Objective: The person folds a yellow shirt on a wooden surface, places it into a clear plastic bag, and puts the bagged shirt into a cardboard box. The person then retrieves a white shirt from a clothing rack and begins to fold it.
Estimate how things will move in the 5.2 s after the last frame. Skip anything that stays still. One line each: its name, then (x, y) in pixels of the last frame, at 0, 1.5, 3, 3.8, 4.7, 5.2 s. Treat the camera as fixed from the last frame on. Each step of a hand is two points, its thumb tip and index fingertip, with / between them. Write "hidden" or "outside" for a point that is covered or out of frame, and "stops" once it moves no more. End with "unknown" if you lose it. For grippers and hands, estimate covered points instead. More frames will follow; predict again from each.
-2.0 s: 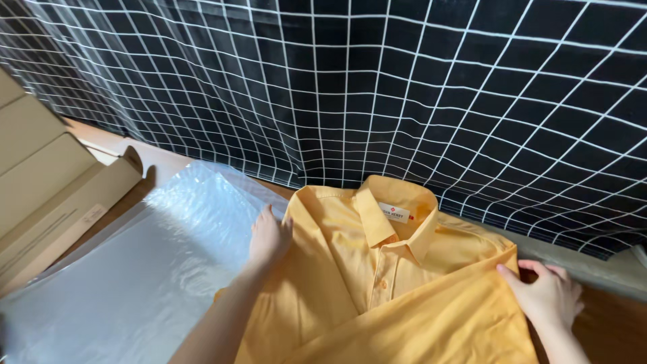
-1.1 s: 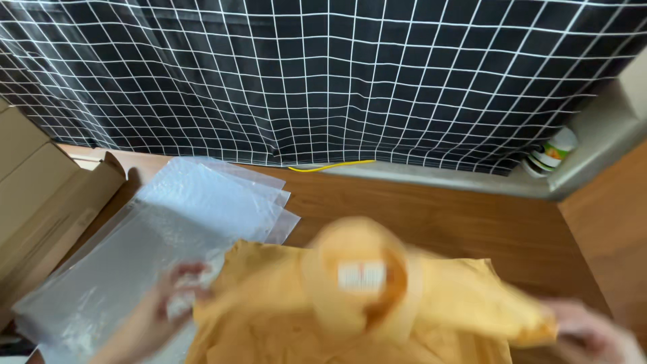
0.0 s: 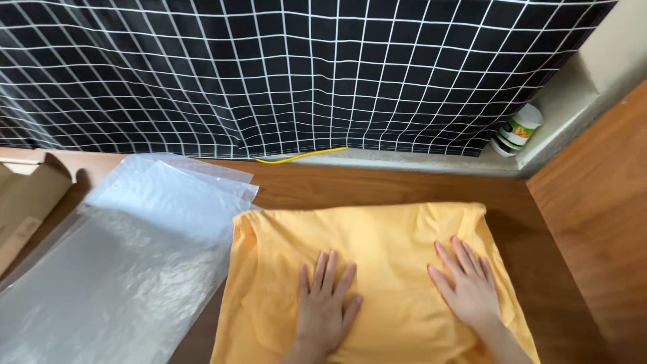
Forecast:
yellow collared shirt: (374, 288) (364, 255) (362, 250) (364, 232) (360, 277) (353, 262)
left hand: (356, 299)/(351, 267) (256, 244)/(242, 264) (284, 253)/(265, 228) (238, 179)/(235, 172) (207, 205)/(217, 208) (262, 301)/(237, 277)
right hand: (430, 275)/(435, 246) (459, 245)/(457, 245) (450, 253)/(458, 227) (500, 181)/(506, 159) (521, 206)/(526, 206) (447, 309)/(463, 291)

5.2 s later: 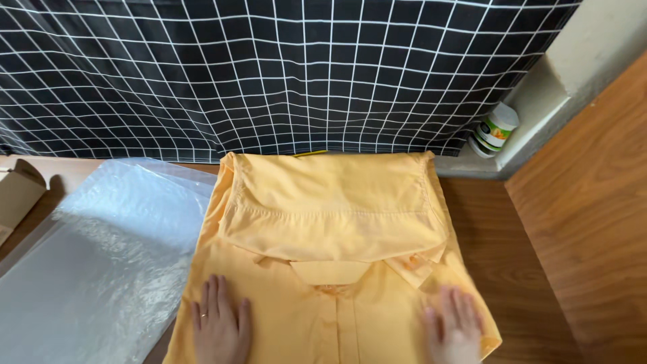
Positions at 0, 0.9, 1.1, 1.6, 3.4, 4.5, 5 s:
yellow collared shirt: (334, 263) (342, 280) (339, 278) (344, 278) (357, 292) (348, 301) (347, 315)
left hand: (242, 304)/(216, 280) (244, 338)/(220, 312) (243, 341)/(219, 315) (243, 345)/(219, 317) (179, 293)/(184, 284) (200, 325)/(200, 311) (226, 330)/(187, 281)
right hand: (428, 309)/(443, 290) (473, 268)/(483, 277) (469, 253)/(476, 267) (471, 239)/(484, 242) (521, 287)/(512, 277) (462, 310)/(465, 305) (476, 296)/(499, 258)

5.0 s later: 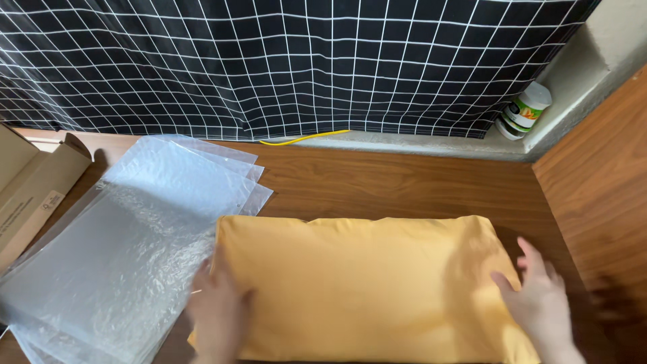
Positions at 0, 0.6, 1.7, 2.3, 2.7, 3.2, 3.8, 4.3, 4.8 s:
yellow collared shirt: (364, 288) (362, 278) (384, 274) (370, 290) (372, 274) (417, 197) (353, 314) (359, 303) (351, 306)
left hand: (250, 295)/(216, 247) (317, 258)/(293, 226) (325, 238)/(310, 215) (361, 241)/(352, 244) (344, 213)/(346, 199) (323, 228)/(312, 219) (310, 295)/(282, 283) (324, 246)/(318, 260) (304, 249)/(298, 268)
right hand: (494, 278)/(521, 242) (427, 243)/(437, 219) (479, 288)/(515, 274) (403, 333)/(402, 331) (485, 292)/(489, 279) (447, 284)/(455, 274) outside (392, 345)/(396, 345) (393, 347)/(394, 363)

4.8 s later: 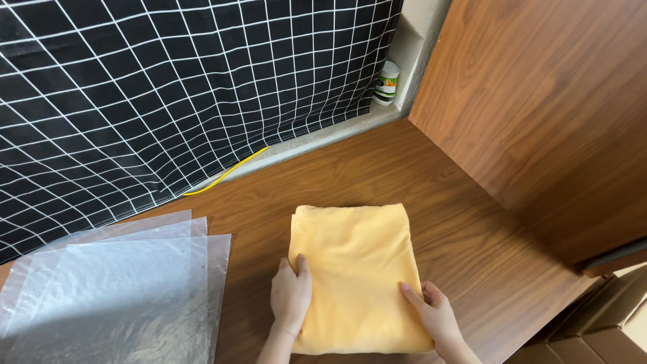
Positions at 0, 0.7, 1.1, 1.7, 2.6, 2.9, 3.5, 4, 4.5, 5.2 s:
yellow collared shirt: (356, 278) (351, 282) (358, 284) (351, 286) (370, 291) (399, 283) (412, 260) stops
clear plastic zipper bag: (111, 308) (111, 308) (111, 308) (111, 308) outside (203, 346) (209, 352) (202, 346) (194, 342) (177, 354)
left hand: (295, 257)/(298, 278) (345, 291)/(335, 258) (324, 266)/(309, 242) (257, 351)/(236, 325) (205, 333)/(209, 341) (241, 280)/(241, 276) (282, 362)/(253, 323) (253, 325)/(251, 312) (282, 233)/(282, 233) (229, 217)/(232, 218)
right hand: (399, 288)/(406, 298) (332, 260)/(330, 234) (389, 248)/(394, 226) (339, 310)/(339, 282) (363, 307)/(363, 282) (390, 301)/(389, 279) (415, 270)/(398, 249) (299, 261)/(306, 243) (288, 247)/(286, 236) (304, 288)/(306, 296)

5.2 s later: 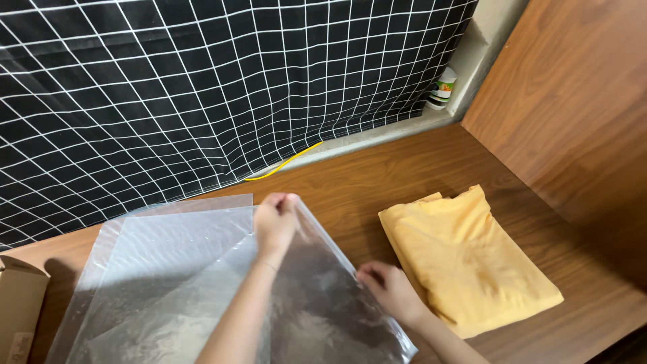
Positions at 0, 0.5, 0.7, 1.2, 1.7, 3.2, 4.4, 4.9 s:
yellow collared shirt: (467, 261) (467, 261) (467, 261) (467, 261) (465, 257) (358, 257) (365, 303) (378, 320)
clear plastic zipper bag: (253, 313) (246, 302) (245, 295) (230, 304) (231, 305) (195, 336) outside (190, 350)
left hand: (288, 200)/(290, 203) (257, 184)/(260, 189) (253, 178)/(254, 181) (361, 299)/(344, 291) (357, 306)/(351, 299) (363, 359)/(349, 352) (352, 340)/(344, 339) (310, 263)/(310, 260)
right hand: (356, 276)/(357, 284) (378, 317)/(380, 324) (380, 322)/(382, 327) (383, 348)/(385, 348) (484, 325)/(456, 274) (382, 342)/(343, 296) (366, 358)/(351, 355) (349, 298)/(352, 276)

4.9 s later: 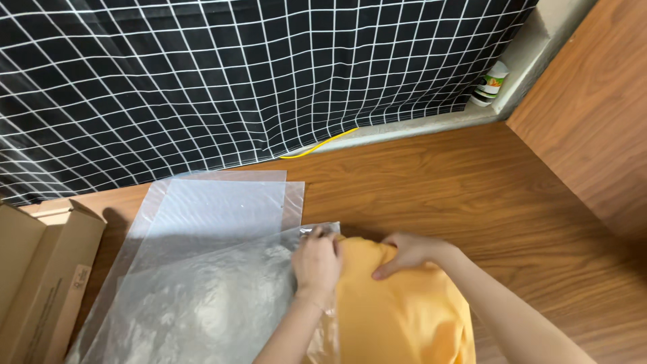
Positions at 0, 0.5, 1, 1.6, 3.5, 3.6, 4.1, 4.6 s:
yellow collared shirt: (396, 308) (398, 303) (420, 296) (407, 256) (386, 186) stops
clear plastic zipper bag: (217, 308) (379, 215) (436, 208) (410, 202) hidden (387, 236) stops
left hand: (334, 245)/(334, 243) (464, 283)/(465, 282) (353, 251)/(354, 242) (342, 273)/(343, 266) unknown
right hand: (369, 283)/(374, 264) (451, 291)/(443, 282) (464, 314)/(458, 292) (438, 274)/(445, 245) (378, 351)/(371, 332) (343, 351)/(337, 363) (318, 323)/(328, 340) (359, 314)/(361, 337)

